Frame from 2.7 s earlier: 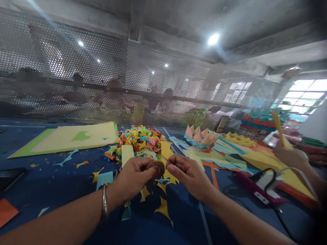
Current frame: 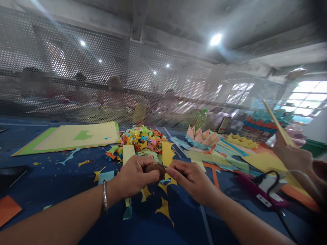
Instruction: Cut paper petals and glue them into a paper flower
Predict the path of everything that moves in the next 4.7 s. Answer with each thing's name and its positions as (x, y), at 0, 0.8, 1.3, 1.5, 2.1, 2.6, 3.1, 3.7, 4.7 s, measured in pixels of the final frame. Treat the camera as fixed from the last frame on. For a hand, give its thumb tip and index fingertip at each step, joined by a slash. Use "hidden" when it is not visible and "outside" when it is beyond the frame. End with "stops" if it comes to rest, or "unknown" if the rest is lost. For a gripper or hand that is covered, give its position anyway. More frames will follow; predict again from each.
large brown cardboard circle: (156, 171) (154, 197) (157, 203) (153, 216) stops
pale yellow paper strip: (129, 154) (129, 154) (129, 154) (129, 154) (134, 170) (131, 151) (133, 150) (144, 152) (128, 136)
dark-handled scissors: (167, 168) (171, 161) (173, 171) (171, 176) (170, 183) (168, 184) (168, 184) (167, 182) hidden
left hand: (158, 176)/(159, 180) (155, 185)/(155, 186) (161, 221)/(158, 203) (158, 185)/(152, 189) (135, 158)/(134, 145) (131, 142)/(122, 124) (131, 146)/(122, 127) (146, 150)/(144, 144) (129, 137)/(129, 131)
right hand: (167, 169)/(175, 181) (170, 162)/(177, 174) (165, 171)/(177, 179) (163, 177)/(175, 184) (164, 185)/(175, 189) (165, 188)/(174, 189) (165, 188)/(175, 189) (163, 182)/(170, 182) (153, 184)/(152, 187)

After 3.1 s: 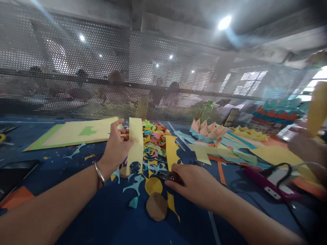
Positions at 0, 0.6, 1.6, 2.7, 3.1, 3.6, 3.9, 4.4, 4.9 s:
small brown cardboard circle: (125, 172) (125, 172) (125, 172) (154, 155) (154, 154) (153, 155) (153, 153) (155, 155) (143, 147)
pale yellow paper strip: (135, 144) (146, 146) (130, 130) (149, 139) (151, 142) (150, 140) (150, 138) (154, 127) (138, 128)
dark-handled scissors: (172, 177) (170, 175) hidden (175, 183) (175, 183) (175, 183) (175, 183) (175, 183) (171, 179)
left hand: (134, 140)/(124, 121) (149, 144)/(147, 138) (131, 131)/(131, 125) (149, 145)/(157, 145) (155, 153)/(160, 151) (157, 160)/(162, 152) (158, 153)/(161, 142) (161, 155)/(162, 144) (148, 146)/(148, 144)
right hand: (169, 181)/(178, 182) (166, 174)/(174, 174) (157, 176)/(156, 180) (156, 157)/(162, 164) (156, 160)/(158, 158) (158, 161)/(154, 156) (158, 154)/(161, 145) (160, 151)/(166, 155) (173, 182)/(177, 179)

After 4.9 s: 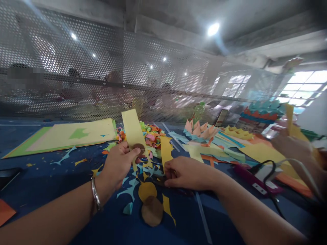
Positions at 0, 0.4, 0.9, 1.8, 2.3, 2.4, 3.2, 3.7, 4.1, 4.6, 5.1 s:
small brown cardboard circle: (138, 150) (133, 146) (149, 153) (142, 149) (146, 152) (147, 153) (148, 154) (148, 155) (149, 155) (148, 156) (145, 155)
pale yellow paper strip: (133, 130) (132, 137) (146, 142) (140, 140) (143, 141) (145, 142) (146, 142) (148, 142) (150, 143) (150, 144) (147, 145)
dark-handled scissors: (167, 181) (165, 179) (165, 172) (159, 150) (158, 156) (158, 156) (159, 157) (159, 157) (159, 157) (159, 156) (162, 153)
left hand: (143, 148)/(143, 146) (140, 144)/(139, 141) (153, 152)/(154, 145) (148, 147)/(148, 143) (151, 152)/(153, 144) (153, 152)/(155, 146) (154, 152)/(149, 145) (154, 153)/(148, 143) (153, 154)/(147, 141) (152, 156)/(147, 141) (150, 155)/(143, 141)
right hand: (168, 184)/(172, 181) (167, 182)/(172, 180) (160, 166)/(157, 167) (160, 145)/(162, 158) (158, 149)/(162, 163) (158, 149)/(163, 164) (157, 148)/(165, 166) (158, 149)/(165, 167) (158, 149)/(165, 167) (157, 150)/(165, 168) (152, 160)/(156, 159)

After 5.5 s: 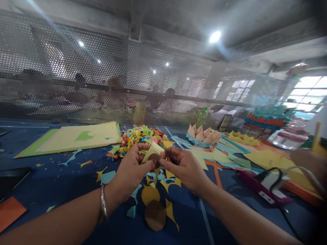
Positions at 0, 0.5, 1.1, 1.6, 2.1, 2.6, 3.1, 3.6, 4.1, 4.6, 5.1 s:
small brown cardboard circle: (154, 160) (149, 156) (148, 152) (152, 157) (153, 158) (154, 158) (153, 157) (150, 157) (148, 153) stops
pale yellow paper strip: (154, 150) (152, 146) (149, 144) (160, 147) (162, 143) (159, 147) (163, 145) (170, 143) (154, 146) (147, 145) (148, 143)
dark-handled scissors: (168, 154) (162, 157) (159, 157) (161, 160) (161, 161) (162, 162) (161, 161) (159, 160) (160, 154) stops
left hand: (159, 161)/(152, 150) (157, 155)/(156, 152) (152, 151)/(152, 149) (160, 158)/(160, 160) (159, 158)/(159, 157) (159, 158)/(159, 157) (158, 157)/(159, 158) (157, 157)/(155, 153) (151, 156)/(147, 150) (153, 153)/(153, 150) (153, 151)/(152, 145)
right hand: (161, 162)/(163, 162) (163, 151)/(162, 162) (160, 152)/(162, 169) (161, 153)/(164, 169) (160, 154)/(164, 170) (161, 154)/(166, 171) (161, 154)/(166, 170) (161, 154)/(164, 171) (161, 152)/(163, 168) stops

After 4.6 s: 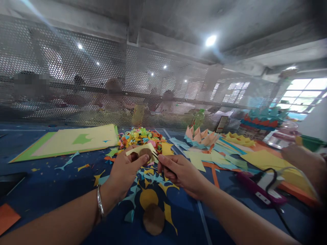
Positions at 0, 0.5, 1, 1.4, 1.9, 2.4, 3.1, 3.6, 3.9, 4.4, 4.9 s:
small brown cardboard circle: (145, 155) (145, 154) (147, 154) (148, 156) (152, 160) (151, 160) (151, 160) (151, 161) (151, 162) (152, 163) (154, 162)
pale yellow paper strip: (146, 148) (146, 146) (147, 146) (146, 148) (151, 151) (151, 151) (149, 151) (149, 152) (150, 153) (151, 156) (154, 151)
dark-handled scissors: (157, 158) (158, 157) (158, 157) (159, 158) (160, 162) (160, 161) (159, 161) (159, 163) (159, 163) (162, 160) (167, 157)
left hand: (151, 155)/(151, 153) (151, 154)/(150, 148) (152, 155)/(151, 150) (153, 156)/(153, 153) (158, 161)/(160, 164) (156, 162)/(154, 165) (154, 162)/(152, 167) (156, 163)/(154, 167) (156, 164)/(155, 165) (159, 169)/(154, 169) (158, 161)/(155, 162)
right hand: (160, 155)/(161, 172) (160, 154)/(163, 172) (160, 153)/(163, 172) (160, 154)/(163, 172) (160, 156)/(165, 174) (160, 156)/(166, 173) (159, 158)/(166, 173) (159, 159)/(167, 174) (159, 160)/(167, 175) (156, 164)/(160, 170) (158, 162)/(160, 165)

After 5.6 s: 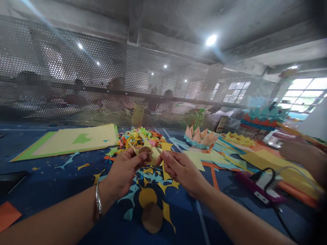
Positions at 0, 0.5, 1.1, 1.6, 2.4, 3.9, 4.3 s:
small brown cardboard circle: (145, 154) (152, 160) (151, 161) (150, 159) (150, 159) (149, 159) (151, 161)
pale yellow paper strip: (154, 157) (154, 149) (156, 151) (154, 166) (152, 152) (148, 187) (148, 187)
left hand: (150, 154)/(149, 152) (156, 161)/(156, 160) (156, 161)/(150, 153) (154, 160)/(142, 151) (153, 160)/(142, 150) (153, 157)/(151, 160) (156, 159)/(154, 163)
right hand: (161, 152)/(160, 167) (158, 154)/(164, 171) (159, 155)/(164, 174) (159, 156)/(164, 173) (158, 157)/(166, 174) (162, 153)/(160, 166) (158, 156)/(164, 172)

